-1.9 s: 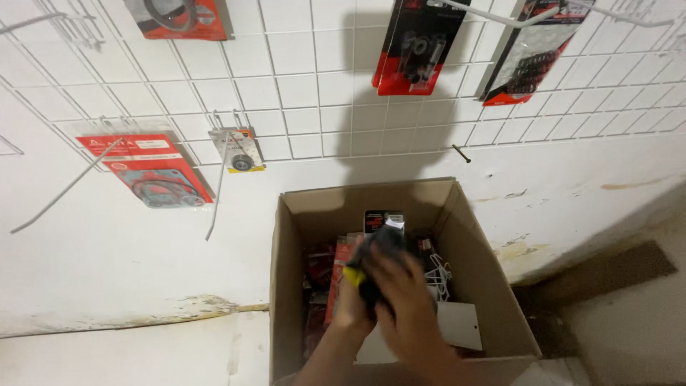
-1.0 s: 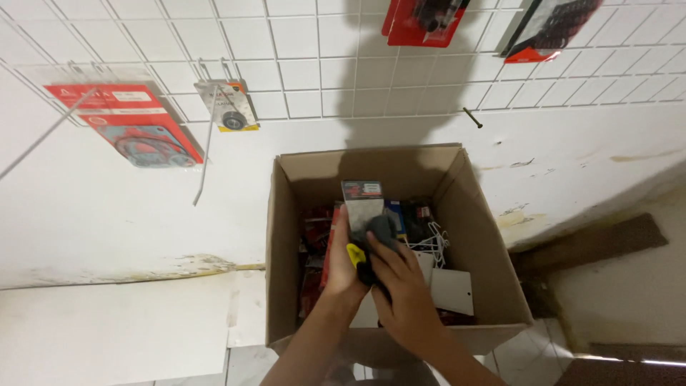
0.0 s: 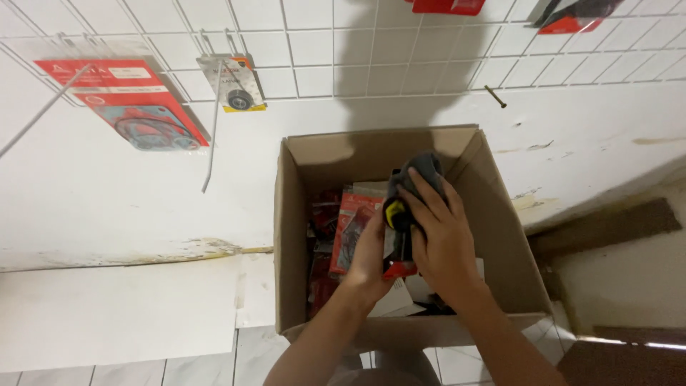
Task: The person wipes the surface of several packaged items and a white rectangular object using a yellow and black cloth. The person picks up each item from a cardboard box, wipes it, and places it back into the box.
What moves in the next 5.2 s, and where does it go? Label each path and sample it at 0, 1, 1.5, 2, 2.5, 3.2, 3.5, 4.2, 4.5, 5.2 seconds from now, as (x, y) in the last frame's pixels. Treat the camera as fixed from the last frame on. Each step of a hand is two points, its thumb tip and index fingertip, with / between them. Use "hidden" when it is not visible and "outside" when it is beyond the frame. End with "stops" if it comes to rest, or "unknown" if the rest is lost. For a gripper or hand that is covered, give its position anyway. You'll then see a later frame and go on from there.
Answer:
yellow and dark gray cloth: (412, 195) (437, 224) (408, 218) (422, 197) (421, 249) (396, 254) (412, 200) (431, 236) (415, 236) (422, 192)
red and black spring package with white back: (399, 236) (392, 224) (400, 229) (407, 239) (380, 215) (373, 215) (376, 215) (384, 216) (390, 201) (403, 235)
left hand: (385, 210)/(410, 207) (369, 207)/(401, 208) (380, 210)/(414, 223) (390, 219)/(417, 218) (350, 201)/(394, 188) (348, 210)/(392, 205) (390, 193)/(399, 206) (364, 201)/(361, 186) (376, 210)/(363, 184) (390, 217)/(418, 217)
right hand: (420, 227)/(400, 192) (450, 263)/(439, 216) (423, 258)/(405, 214) (427, 235)/(410, 192) (432, 282)/(421, 236) (402, 300)/(398, 243) (407, 214)/(411, 181) (409, 236)/(425, 220) (421, 262)/(421, 218) (411, 220)/(416, 170)

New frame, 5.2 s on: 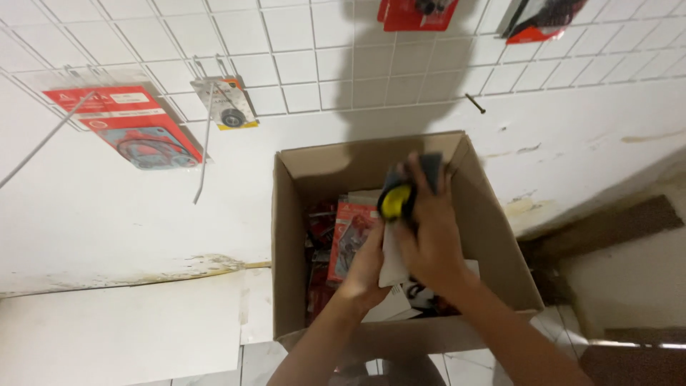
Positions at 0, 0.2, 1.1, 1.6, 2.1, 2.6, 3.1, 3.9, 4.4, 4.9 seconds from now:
yellow and dark gray cloth: (405, 193) (364, 255) (367, 235) (377, 237) (372, 227) (383, 222) (403, 199) (375, 257) (398, 234) (369, 269)
red and black spring package with white back: (394, 238) (377, 212) (370, 220) (347, 224) (352, 225) (364, 229) (381, 236) (365, 226) stops
left hand: (381, 221)/(409, 220) (358, 235)/(360, 210) (351, 218)/(367, 209) (332, 218)/(348, 203) (333, 228)/(357, 217) (334, 213)/(365, 206) (363, 222)/(382, 212) (343, 225)/(355, 204) (350, 225)/(359, 209) (355, 229)/(362, 214)
right hand: (397, 220)/(398, 172) (363, 292)/(351, 241) (371, 265)/(366, 214) (381, 267)/(377, 219) (383, 262)/(369, 233) (381, 258)/(378, 231) (405, 221)/(411, 196) (392, 295)/(375, 268) (414, 271)/(399, 245) (386, 307)/(362, 281)

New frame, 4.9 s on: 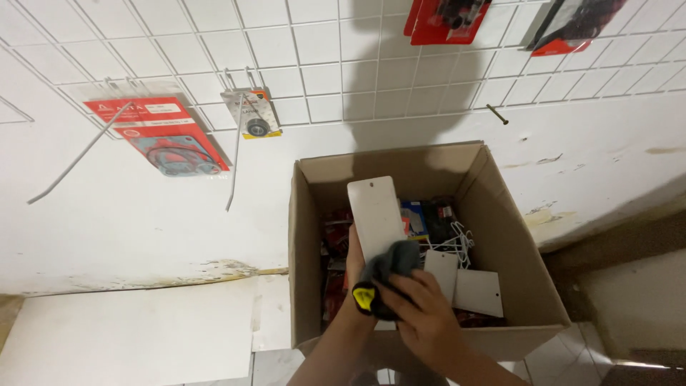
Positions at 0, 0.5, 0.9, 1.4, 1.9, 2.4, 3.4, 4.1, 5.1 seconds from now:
yellow and dark gray cloth: (384, 277) (430, 210) (420, 225) (398, 197) (372, 269) (361, 272) (425, 215) (419, 219) (428, 197)
red and black spring package with white back: (378, 228) (394, 247) (391, 248) (397, 253) (389, 231) (384, 225) (410, 251) (406, 243) (417, 244)
left hand: (371, 236)/(377, 221) (364, 234)/(382, 229) (372, 228)/(388, 226) (367, 224)/(383, 228) (368, 222)/(386, 220) (364, 221)/(380, 213) (404, 233)/(413, 212) (399, 232)/(405, 226) (411, 216)/(419, 200)
right hand: (401, 315)/(378, 289) (446, 239)/(427, 217) (442, 253)/(419, 232) (406, 226)/(393, 205) (378, 302)/(360, 293) (366, 297)/(357, 294) (423, 224)/(429, 201) (417, 243)/(424, 221) (423, 217)/(426, 195)

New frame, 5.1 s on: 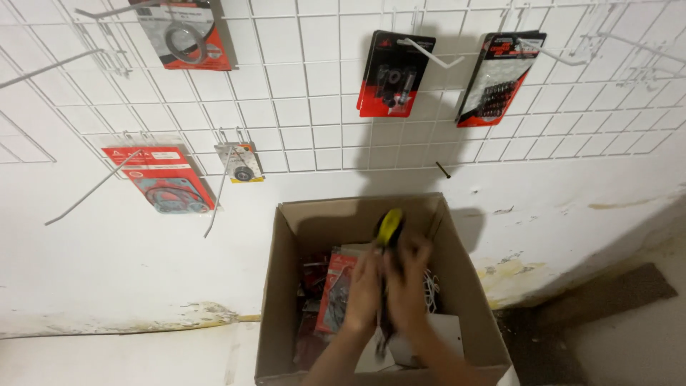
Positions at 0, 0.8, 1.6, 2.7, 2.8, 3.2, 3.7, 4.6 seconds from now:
yellow and dark gray cloth: (390, 241) (397, 288) (370, 249) (424, 266) (433, 259) (376, 250) (369, 245) (372, 236)
red and black spring package with white back: (382, 284) (370, 259) (376, 282) (371, 242) (373, 236) (364, 238) (373, 243) (370, 249)
left hand: (375, 258)/(385, 244) (370, 259)/(363, 228) (357, 269)/(385, 266) (341, 219)/(364, 228) (342, 220)/(367, 221) (342, 212)/(377, 220) (352, 220)/(385, 229) (353, 228)/(377, 235)
right hand: (384, 258)/(389, 240) (389, 288)/(393, 282) (385, 279)/(375, 226) (441, 243)/(438, 244) (457, 242)/(447, 243) (378, 278)/(379, 239) (379, 273)/(370, 241) (383, 266)/(375, 228)

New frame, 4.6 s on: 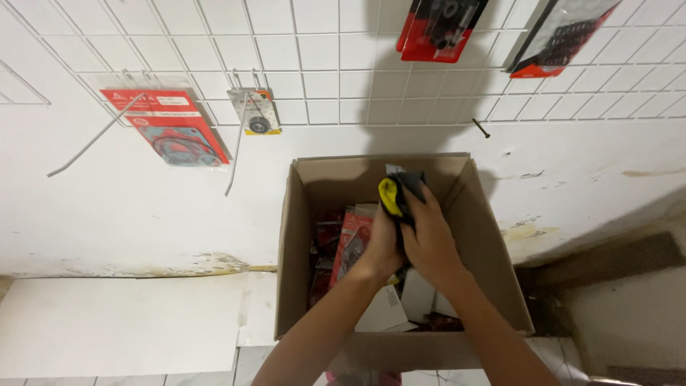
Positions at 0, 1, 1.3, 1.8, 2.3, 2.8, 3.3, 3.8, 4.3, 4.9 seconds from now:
yellow and dark gray cloth: (399, 196) (401, 219) (400, 191) (398, 194) (391, 181) (396, 184) (406, 180) (428, 196) (420, 233) (389, 187)
red and black spring package with white back: (396, 209) (389, 189) (402, 210) (402, 201) hidden hidden hidden (405, 209) (384, 196) (379, 193)
left hand: (378, 186)/(404, 194) (360, 167)/(406, 171) (376, 174)/(405, 186) (381, 170)/(414, 179) (374, 161)/(398, 181) (385, 176)/(397, 188) (388, 170)/(404, 179) (387, 182)/(421, 185) (354, 176)/(408, 170) (369, 184)/(395, 181)
right hand: (409, 228)/(403, 188) (400, 253)/(406, 207) (405, 222)/(406, 171) (401, 226)/(406, 185) (390, 212)/(394, 170) (396, 216)/(400, 168) (411, 210)/(405, 160) (432, 210)/(434, 176) (415, 254)/(419, 226) (393, 216)/(394, 179)

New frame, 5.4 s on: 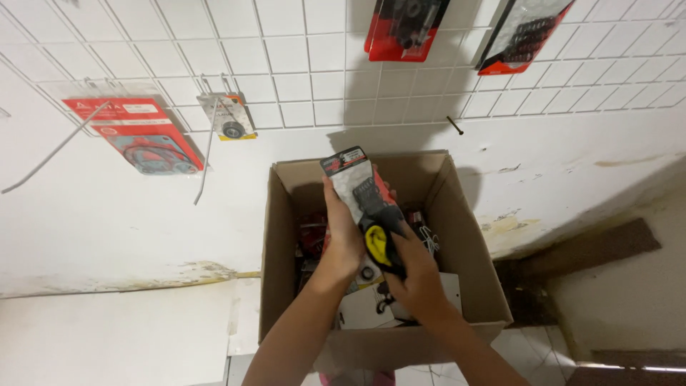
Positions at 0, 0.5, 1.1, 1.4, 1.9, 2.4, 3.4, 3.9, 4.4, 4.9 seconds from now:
yellow and dark gray cloth: (382, 241) (380, 214) (391, 200) (390, 202) (419, 205) (416, 210) (385, 277) (385, 277) (385, 277) hidden
red and black spring package with white back: (360, 194) (377, 202) (387, 230) (384, 232) (395, 219) (390, 219) (374, 197) (447, 154) (532, 106) (578, 91)
left hand: (323, 171)/(372, 170) (354, 184)/(395, 191) (372, 181)/(403, 193) (379, 182)/(402, 196) (392, 169)/(408, 187) (375, 176)/(380, 191) (353, 178)/(389, 173) (434, 141)/(455, 143) (510, 102)/(505, 91) (559, 74)/(547, 71)
right hand: (389, 265)/(389, 231) (390, 241)/(381, 190) (401, 226)/(395, 174) (397, 230)/(400, 184) (415, 207)/(418, 175) (413, 214)/(415, 191) (408, 201)/(403, 200) (468, 172)/(459, 158) (568, 125)/(561, 104) (620, 87)/(613, 74)

